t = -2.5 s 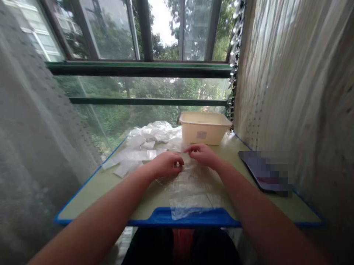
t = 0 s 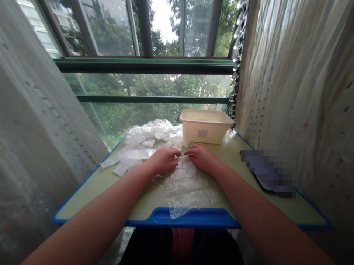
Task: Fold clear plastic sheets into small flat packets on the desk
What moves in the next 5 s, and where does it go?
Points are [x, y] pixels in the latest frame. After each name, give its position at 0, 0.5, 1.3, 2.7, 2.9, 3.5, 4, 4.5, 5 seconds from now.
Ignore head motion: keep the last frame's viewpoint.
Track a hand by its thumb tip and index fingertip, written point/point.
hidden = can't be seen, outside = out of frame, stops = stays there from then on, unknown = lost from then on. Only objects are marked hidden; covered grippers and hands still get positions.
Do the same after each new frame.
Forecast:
left hand: [176, 161]/[181, 157] [178, 156]/[180, 158] [175, 158]/[178, 155] [180, 160]/[184, 154] [180, 159]/[183, 155] [179, 157]/[182, 156] [183, 161]/[184, 160] [180, 163]/[183, 168] [181, 164]/[187, 167]
right hand: [190, 156]/[184, 155] [186, 157]/[182, 154] [189, 156]/[184, 152] [204, 159]/[204, 159] [203, 156]/[203, 157] [195, 148]/[195, 153] [197, 159]/[195, 156] [195, 164]/[192, 162] [195, 165]/[191, 164]

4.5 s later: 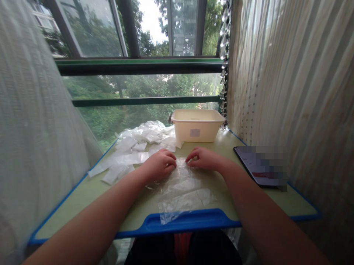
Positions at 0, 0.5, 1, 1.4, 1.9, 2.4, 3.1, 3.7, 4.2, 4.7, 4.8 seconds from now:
clear plastic sheet: [183, 191] [183, 191] [181, 190] [180, 189] [179, 188] [180, 185] [181, 186] [182, 187] [181, 178] [180, 177] [178, 180]
left hand: [173, 165]/[177, 169] [175, 166]/[181, 168] [165, 154]/[171, 153] [155, 171]/[154, 168] [147, 178]/[147, 178] [152, 170]/[154, 164] [161, 170]/[158, 170] [169, 177]/[162, 175] [164, 179]/[168, 171] [163, 172]/[169, 172] [164, 171]/[168, 170]
right hand: [189, 164]/[186, 163] [189, 165]/[185, 164] [185, 160]/[182, 158] [184, 160]/[181, 159] [182, 165]/[180, 165] [183, 164]/[181, 163] [184, 164]/[181, 163] [182, 178]/[181, 176] [170, 204]/[163, 202] [174, 215]/[166, 211] [177, 203]/[171, 201]

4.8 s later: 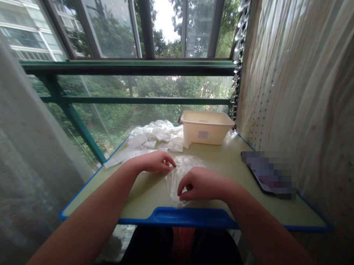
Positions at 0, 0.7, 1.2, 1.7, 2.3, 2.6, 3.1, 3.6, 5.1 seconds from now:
clear plastic sheet: [185, 178] [182, 171] [180, 173] [181, 176] [181, 176] [181, 176] [182, 176] [182, 176] [184, 174]
left hand: [172, 169]/[176, 168] [171, 160]/[175, 160] [173, 170]/[170, 163] [179, 157]/[174, 160] [177, 155]/[172, 159] [171, 156]/[168, 158] [176, 156]/[174, 158] [176, 165]/[174, 161] [178, 156]/[175, 157]
right hand: [183, 200]/[178, 197] [187, 197]/[192, 194] [181, 167]/[179, 161] [183, 154]/[179, 151] [190, 161]/[188, 162] [191, 162]/[188, 163] [191, 162]/[189, 162] [191, 162]/[188, 163] [198, 158]/[195, 150]

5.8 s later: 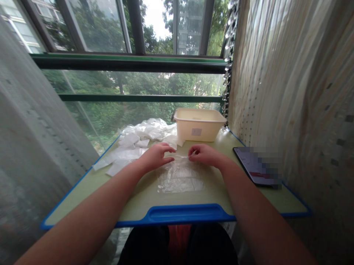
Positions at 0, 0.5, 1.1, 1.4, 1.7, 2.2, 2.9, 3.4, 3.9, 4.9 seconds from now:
clear plastic sheet: [180, 174] [176, 180] [180, 173] [182, 170] [182, 169] [184, 171] [184, 167] [182, 166] [180, 170] [172, 169]
left hand: [174, 159]/[175, 153] [173, 163]/[176, 158] [174, 173]/[178, 155] [176, 170]/[177, 153] [177, 168]/[177, 152] [182, 169]/[180, 155] [180, 158]/[181, 155] [177, 153]/[178, 154] [175, 158]/[176, 161] [161, 163]/[162, 156]
right hand: [191, 159]/[190, 157] [193, 167]/[190, 164] [193, 157]/[190, 156] [192, 158]/[190, 156] [193, 158]/[190, 156] [192, 164]/[190, 163] [190, 151]/[190, 151] [188, 155]/[188, 155] [188, 161]/[187, 158] [175, 162]/[175, 162]

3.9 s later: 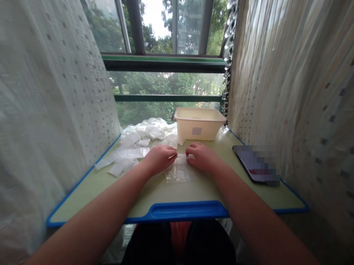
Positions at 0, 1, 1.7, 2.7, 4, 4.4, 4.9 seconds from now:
clear plastic sheet: [180, 168] [173, 167] [171, 168] [170, 168] [173, 172] [171, 170] [169, 170]
left hand: [176, 157]/[177, 159] [162, 162]/[163, 155] [160, 166]/[164, 163] [167, 158]/[166, 160] [169, 170]/[169, 161] [164, 164]/[163, 157] [162, 158]/[164, 159]
right hand: [188, 159]/[187, 156] [176, 161]/[176, 161] [175, 162]/[175, 164] [173, 170]/[171, 161] [175, 165]/[174, 161] [179, 160]/[178, 153] [177, 163]/[177, 155]

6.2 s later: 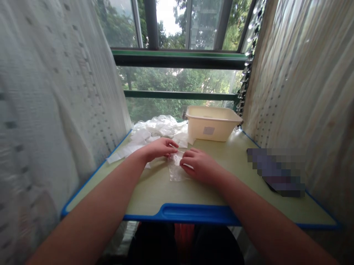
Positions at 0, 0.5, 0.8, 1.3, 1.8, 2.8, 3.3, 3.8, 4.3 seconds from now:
clear plastic sheet: [179, 166] [182, 167] [183, 165] [187, 165] [188, 165] [185, 160] [187, 161] [188, 158] [188, 156]
left hand: [180, 151]/[180, 148] [178, 156]/[180, 149] [177, 154]/[178, 149] [186, 172]/[187, 154] [185, 166]/[185, 154] [177, 151]/[179, 153] [181, 162]/[182, 156] [181, 158]/[178, 159] [179, 156]/[177, 158]
right hand: [184, 165]/[181, 167] [187, 158]/[184, 157] [195, 162]/[193, 158] [194, 161]/[193, 157] [199, 169]/[193, 154] [198, 157]/[195, 155] [196, 156]/[194, 157] [196, 159]/[192, 156] [200, 155]/[195, 154]

